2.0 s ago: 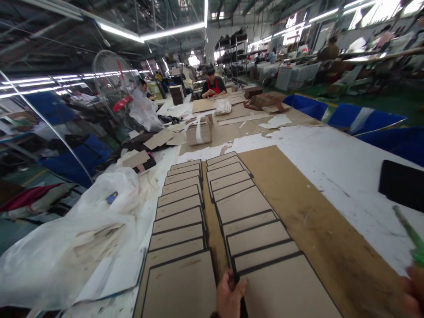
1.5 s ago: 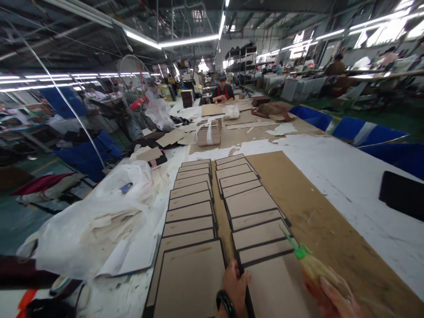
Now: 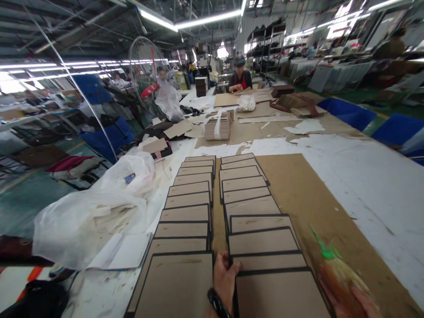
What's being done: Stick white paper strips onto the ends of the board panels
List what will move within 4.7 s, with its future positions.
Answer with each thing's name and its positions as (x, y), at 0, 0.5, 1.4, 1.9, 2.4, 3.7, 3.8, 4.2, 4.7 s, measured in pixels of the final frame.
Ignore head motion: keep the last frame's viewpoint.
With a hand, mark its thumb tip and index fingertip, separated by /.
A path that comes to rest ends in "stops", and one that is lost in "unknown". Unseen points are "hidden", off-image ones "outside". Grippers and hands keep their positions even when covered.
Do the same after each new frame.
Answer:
glue bottle with green nozzle: (339, 276) (317, 293) (289, 265) (317, 271) (298, 314) (338, 303) (339, 306) outside outside
bunch of black-edged board panels: (270, 268) (265, 277) stops
left hand: (240, 260)/(232, 256) (253, 307)/(254, 290) (256, 309)/(258, 310) (249, 317)/(253, 314) outside outside outside outside outside
right hand: (349, 279)/(341, 272) (310, 296)/(323, 283) (280, 267)/(295, 256) (305, 265)/(325, 260) (288, 317)/(304, 297) (326, 298)/(347, 293) (327, 297)/(348, 293) outside outside

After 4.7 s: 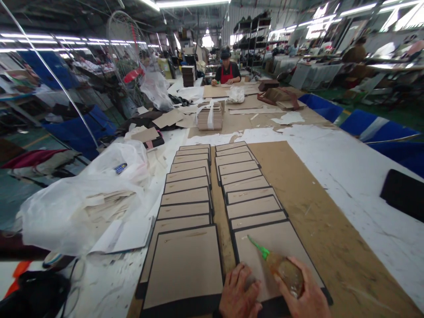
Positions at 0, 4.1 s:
left hand: (264, 305)/(260, 285) (155, 154)/(151, 155)

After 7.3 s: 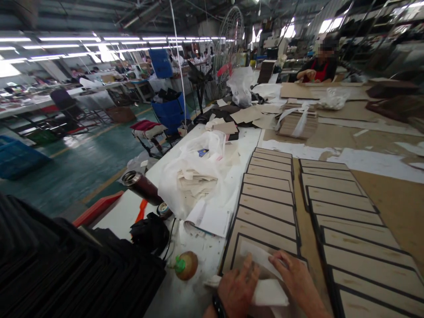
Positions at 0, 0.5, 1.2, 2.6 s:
bundle of white paper strips: (264, 292) (257, 277) (254, 274) (259, 274)
single white paper strip: (262, 259) (261, 253) (271, 257) (271, 255)
left hand: (251, 284)/(258, 267) (236, 287)/(249, 255) (229, 282)/(249, 254) (231, 279)/(252, 252)
right hand: (271, 257)/(274, 268) (272, 252)/(274, 255) (300, 263)/(303, 265) (301, 264)/(306, 266)

